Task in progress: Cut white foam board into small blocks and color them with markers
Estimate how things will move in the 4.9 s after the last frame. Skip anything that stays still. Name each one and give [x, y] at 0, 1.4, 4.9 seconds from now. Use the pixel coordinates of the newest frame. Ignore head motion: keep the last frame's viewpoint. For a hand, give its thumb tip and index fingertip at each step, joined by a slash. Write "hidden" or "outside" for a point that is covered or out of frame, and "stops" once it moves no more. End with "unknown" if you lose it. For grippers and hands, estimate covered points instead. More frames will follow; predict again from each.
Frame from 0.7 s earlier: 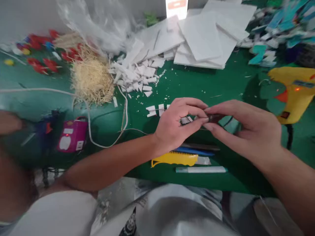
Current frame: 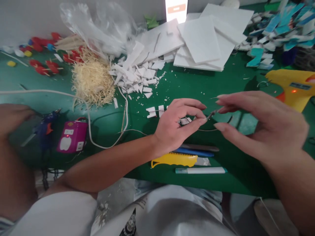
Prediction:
thin string: [211, 116] [212, 117] [200, 132]
left hand: [206, 120]/[203, 121] [208, 122]/[204, 124] [197, 116]/[204, 118]
right hand: [213, 122]/[211, 107] [220, 108]/[218, 116] unknown

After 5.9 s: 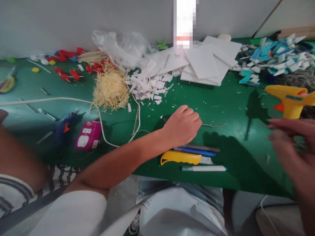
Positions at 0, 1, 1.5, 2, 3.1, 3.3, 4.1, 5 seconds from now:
yellow utility knife: [185, 157] [185, 157] [185, 157] [163, 108] [150, 101] [155, 98] [192, 92] [187, 116]
white foam board piece: [202, 63] [202, 63] [202, 63] [202, 63] [207, 56] [196, 76] [200, 114] [200, 114]
thin string: [207, 125] [139, 109] stops
left hand: [196, 124]/[193, 128] [159, 128]/[157, 113] [177, 156]/[181, 149] [158, 116]/[168, 116] [161, 112]/[154, 106] [173, 106]/[165, 103] [188, 102]/[186, 96] [183, 121]/[191, 112]

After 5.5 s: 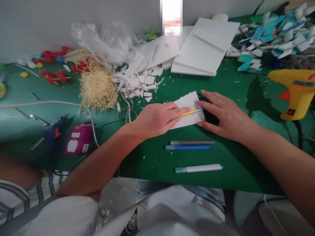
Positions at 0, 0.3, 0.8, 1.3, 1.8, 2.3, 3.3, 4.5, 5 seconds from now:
yellow utility knife: [184, 114] [188, 114] [198, 110] [199, 110] [197, 110] hidden hidden [161, 120] [150, 122]
left hand: [177, 117]/[187, 110] [178, 116]/[188, 109] [181, 114]/[193, 109] [181, 113]/[193, 110] [176, 114]/[191, 110] [180, 114]/[191, 110] [175, 117]/[191, 112] [146, 125]/[161, 116] [130, 131]/[146, 123]
right hand: [199, 123]/[192, 103] [199, 121]/[192, 104] [198, 121]/[192, 104] [198, 121]/[193, 104] [198, 121]/[191, 104] [196, 122]/[189, 101] [192, 122]/[183, 102] stops

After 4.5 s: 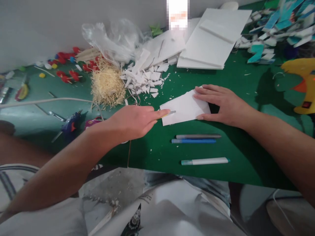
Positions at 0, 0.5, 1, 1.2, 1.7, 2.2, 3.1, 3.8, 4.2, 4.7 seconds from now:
yellow utility knife: [167, 114] [157, 117] [142, 125] [141, 121] [169, 95] [153, 104] stops
white foam board piece: [186, 108] [186, 108] [186, 108] [186, 108] [191, 104] [201, 92] [211, 96] [204, 100] [211, 103] [198, 101]
left hand: [152, 119]/[167, 111] [138, 124]/[153, 117] [132, 128]/[149, 122] [132, 128]/[145, 117] [167, 112]/[171, 97] [186, 108]/[180, 81] [212, 104]/[204, 105] [209, 102]/[200, 102] [212, 110]/[205, 107] [189, 101]/[189, 79]
right hand: [197, 117]/[189, 96] [197, 116]/[190, 97] [200, 116]/[190, 99] [203, 113]/[192, 100] [202, 108]/[202, 97] [215, 92]/[218, 76] [213, 93]/[207, 91] [216, 99]/[207, 102] [224, 101]/[210, 107] [221, 91]/[224, 86]

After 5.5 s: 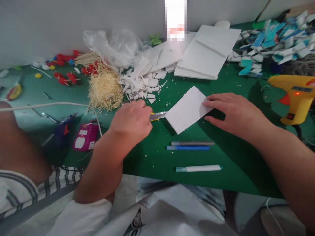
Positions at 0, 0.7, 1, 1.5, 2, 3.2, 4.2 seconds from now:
yellow utility knife: [152, 117] [187, 115] [195, 113] [209, 106] [209, 107] hidden [180, 124]
white foam board piece: [189, 109] [198, 110] stops
left hand: [145, 118]/[146, 118] [176, 123]/[185, 105] [181, 118]/[188, 108] [190, 115]/[198, 105] [189, 116]/[201, 103] [186, 122]/[198, 106] [160, 136]/[175, 123]
right hand: [204, 117]/[199, 108] [205, 118]/[197, 103] [206, 114]/[199, 102] [205, 115]/[198, 100] [204, 115]/[198, 100] [199, 116]/[194, 101] [200, 116]/[195, 102]

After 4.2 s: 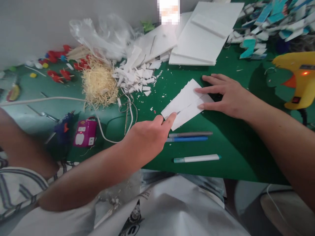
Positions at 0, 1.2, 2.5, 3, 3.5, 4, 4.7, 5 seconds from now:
yellow utility knife: [175, 115] [149, 99] [146, 112] [146, 112] [146, 112] [146, 112] [160, 114] [182, 140]
white foam board piece: [186, 106] [189, 104] [186, 90] [190, 92] [160, 75] [178, 46] [182, 47] [182, 47]
narrow white foam strip: hidden hidden hidden hidden [224, 85] [223, 86] [233, 76] [236, 74]
blue marker: [187, 139] [187, 139] [187, 139] [187, 139] [187, 139] [187, 139] [187, 139] [190, 147]
grey marker: [190, 134] [190, 134] [190, 134] [190, 134] [190, 134] [190, 134] [190, 134] [200, 136]
left hand: [157, 128]/[172, 115] [153, 110]/[155, 96] [185, 101]/[175, 92] [188, 101]/[181, 105] [162, 85]/[155, 77] [174, 40]/[173, 26] [156, 121]/[159, 114] [173, 144]/[178, 139]
right hand: [198, 106]/[192, 92] [199, 105]/[202, 93] [200, 94]/[197, 89] [193, 103]/[194, 101] [210, 86]/[219, 83] [213, 82]/[219, 81] [225, 74]/[234, 73] [228, 72]/[238, 72]

